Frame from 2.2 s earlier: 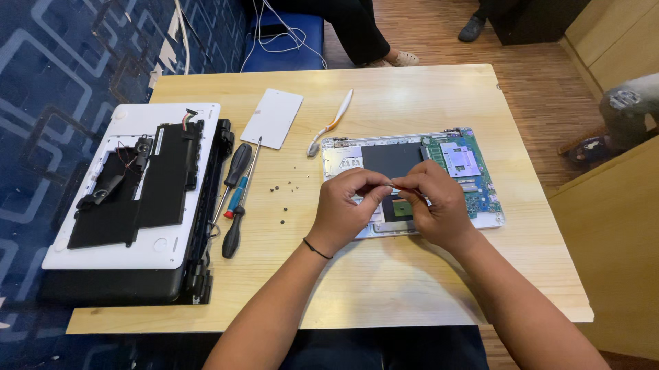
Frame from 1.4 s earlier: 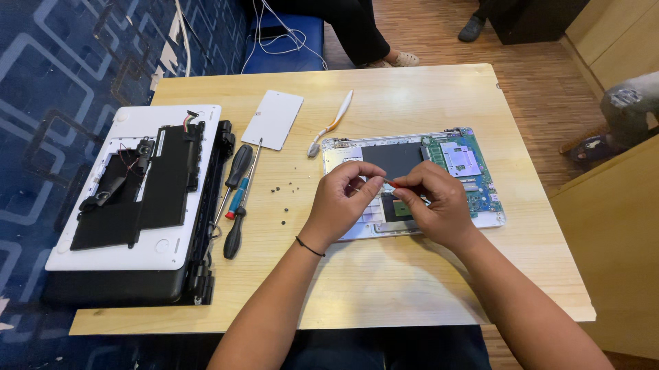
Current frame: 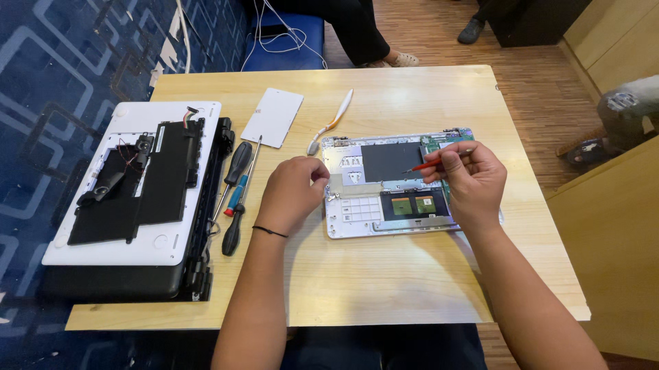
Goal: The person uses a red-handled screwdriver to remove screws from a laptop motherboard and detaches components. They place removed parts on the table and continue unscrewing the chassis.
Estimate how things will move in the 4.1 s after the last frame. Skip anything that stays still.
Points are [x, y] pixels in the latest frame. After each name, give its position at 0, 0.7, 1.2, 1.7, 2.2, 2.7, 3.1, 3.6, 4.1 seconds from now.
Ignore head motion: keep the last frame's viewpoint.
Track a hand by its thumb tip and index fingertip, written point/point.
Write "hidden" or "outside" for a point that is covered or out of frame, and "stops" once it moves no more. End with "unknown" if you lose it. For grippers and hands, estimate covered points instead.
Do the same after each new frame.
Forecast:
red-handled screwdriver: [430, 164] [398, 182] [393, 187] [394, 173] [393, 176] [395, 176] [392, 176] [395, 177] [397, 172]
left hand: [324, 183]/[326, 180] [338, 190]/[341, 185] [377, 184]/[384, 173] [387, 183]/[398, 152] [395, 182]/[397, 176] [395, 184]/[400, 182] [395, 186]/[395, 183] [404, 190]/[390, 178] [400, 181]/[396, 178]
right hand: [449, 149]/[446, 151] [403, 172]/[405, 173] [396, 176]/[399, 177] [387, 176]/[394, 175] [394, 172]/[403, 166] [389, 177]/[401, 179] [391, 178]/[399, 178] [397, 176]/[394, 173] [395, 170]/[390, 158]

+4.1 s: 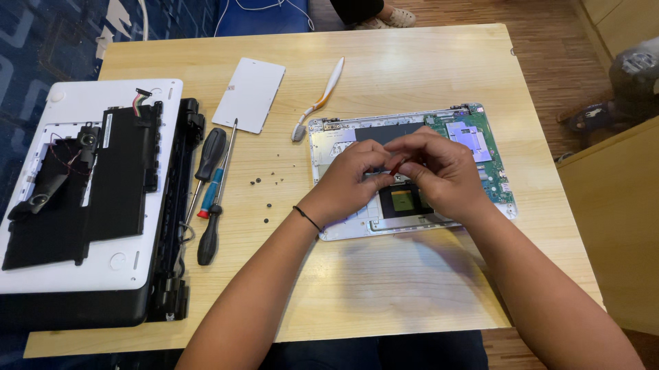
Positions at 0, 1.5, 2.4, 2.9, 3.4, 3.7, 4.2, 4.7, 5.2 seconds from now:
red-handled screwdriver: [396, 168] [429, 160] [423, 174] [427, 173] [422, 166] [420, 168] [425, 168] [426, 162] [426, 162]
left hand: [399, 176]/[394, 172] [264, 155]/[263, 147] [340, 152]/[342, 147] [419, 178]/[426, 163] [426, 174]/[422, 176] [425, 180]/[420, 178] stops
right hand: [394, 165]/[388, 151] [436, 141]/[437, 137] [426, 164]/[434, 162] [430, 162]/[431, 164] [427, 161]/[426, 154] [427, 164]/[433, 165] [429, 162]/[427, 167] [425, 158]/[439, 164] [422, 159]/[441, 164]

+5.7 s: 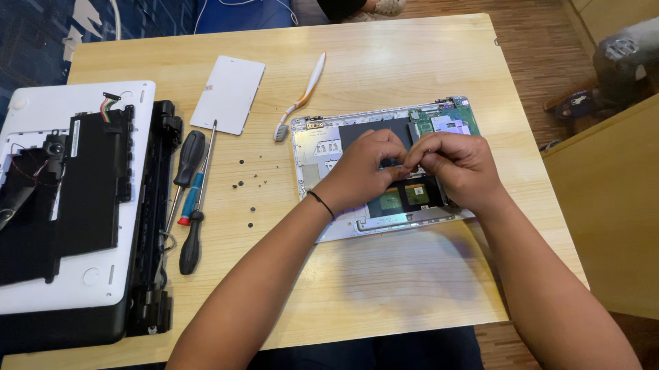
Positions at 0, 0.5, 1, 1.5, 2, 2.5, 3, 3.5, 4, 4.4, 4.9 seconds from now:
red-handled screwdriver: [410, 166] [410, 165] [413, 163] [425, 151] [442, 153] [445, 156] [441, 161] [439, 167] [442, 156] [442, 157] [449, 156]
left hand: [413, 173]/[407, 172] [415, 178]/[405, 168] [415, 177]/[406, 158] [404, 173]/[403, 166] [400, 179]/[396, 178] [354, 150]/[352, 149] [229, 163]/[239, 162] [358, 143]/[364, 131] [443, 174]/[438, 168] [445, 174]/[435, 167] [444, 170]/[429, 169]
right hand: [415, 155]/[409, 164] [411, 157]/[410, 152] [414, 155]/[414, 150] [436, 133]/[438, 129] [447, 133]/[454, 130] [447, 138]/[456, 134] [439, 146]/[451, 142] [436, 155]/[453, 155] [438, 152]/[454, 152] [437, 159]/[449, 158] [444, 147]/[457, 139]

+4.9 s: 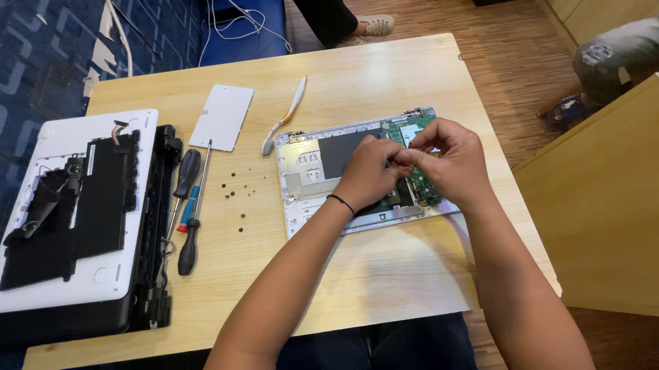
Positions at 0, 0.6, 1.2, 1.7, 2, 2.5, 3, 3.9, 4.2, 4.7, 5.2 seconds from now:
red-handled screwdriver: [411, 157] [409, 160] [405, 160] [406, 160] [408, 156] [412, 155] [433, 126] [447, 117] [441, 120] stops
left hand: [411, 171]/[398, 171] [404, 171]/[400, 169] [413, 176]/[393, 173] [411, 177]/[392, 168] [409, 177]/[398, 167] [417, 179]/[398, 164] [391, 160]/[387, 160] [217, 185]/[223, 188] [291, 181]/[287, 173] [357, 203]/[355, 188] [359, 192]/[357, 188]
right hand: [405, 149]/[417, 142] [406, 153]/[418, 154] [399, 158]/[405, 159] [405, 160]/[399, 160] [405, 160]/[401, 148] [412, 150]/[407, 149] [448, 112]/[446, 107] [463, 104]/[464, 100] [455, 106]/[457, 102] stops

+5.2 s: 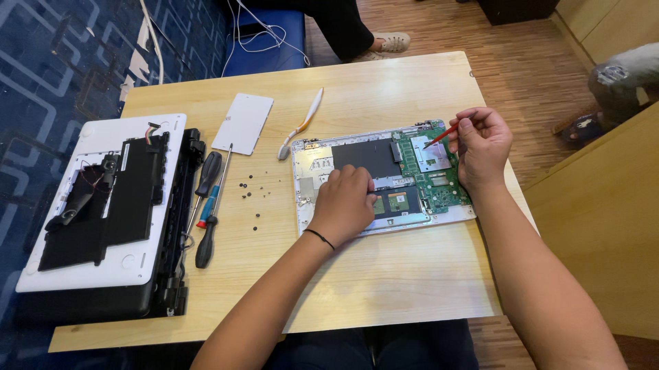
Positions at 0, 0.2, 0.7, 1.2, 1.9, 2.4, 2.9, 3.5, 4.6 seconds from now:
red-handled screwdriver: [447, 133] [448, 133] [445, 137] [444, 143] [443, 144] [431, 144] [408, 158] [404, 162] [393, 162]
laptop chassis with green motherboard: [380, 178] [380, 178] [380, 178] [380, 178] [380, 178] [376, 189] stops
dark touchpad board: [388, 202] [388, 202] [389, 199] [349, 124] [372, 109] [364, 111] stops
left hand: [370, 197]/[368, 193] [372, 196]/[371, 186] [372, 188]/[369, 189] [327, 111]/[325, 108] [363, 127]/[360, 113] [362, 155]/[365, 139] [393, 165]/[399, 164] [401, 174]/[400, 171] [408, 173]/[395, 170]
right hand: [461, 117]/[462, 115] [461, 117]/[462, 115] [454, 121]/[453, 117] [452, 120]/[451, 117] [452, 118]/[453, 121] [429, 134]/[434, 129] [401, 155]/[408, 153] [391, 159]/[400, 162] [398, 158]/[395, 157]

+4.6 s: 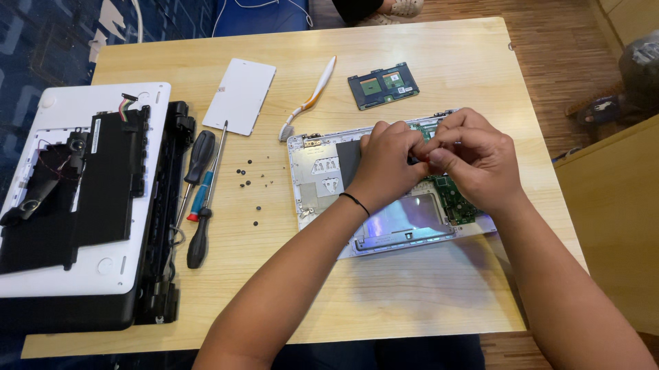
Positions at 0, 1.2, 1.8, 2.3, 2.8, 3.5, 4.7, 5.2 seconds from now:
red-handled screwdriver: [422, 155] [431, 155] [429, 151] [431, 148] [465, 125] [458, 130] [437, 131] [437, 143]
laptop chassis with green motherboard: [391, 185] [391, 185] [391, 185] [391, 185] [391, 185] [391, 185] [390, 209] [387, 217]
left hand: [434, 166]/[419, 161] [435, 167]/[422, 158] [431, 168]/[422, 158] [437, 165]/[425, 154] [418, 147]/[420, 147] [252, 165]/[258, 161] [375, 172]/[380, 147] [384, 168]/[390, 144]
right hand: [430, 150]/[426, 149] [437, 145]/[434, 143] [432, 149]/[428, 141] [436, 141]/[433, 135] [487, 108]/[486, 106] [476, 106]/[477, 106] [451, 115]/[448, 113] [449, 123]/[449, 126]

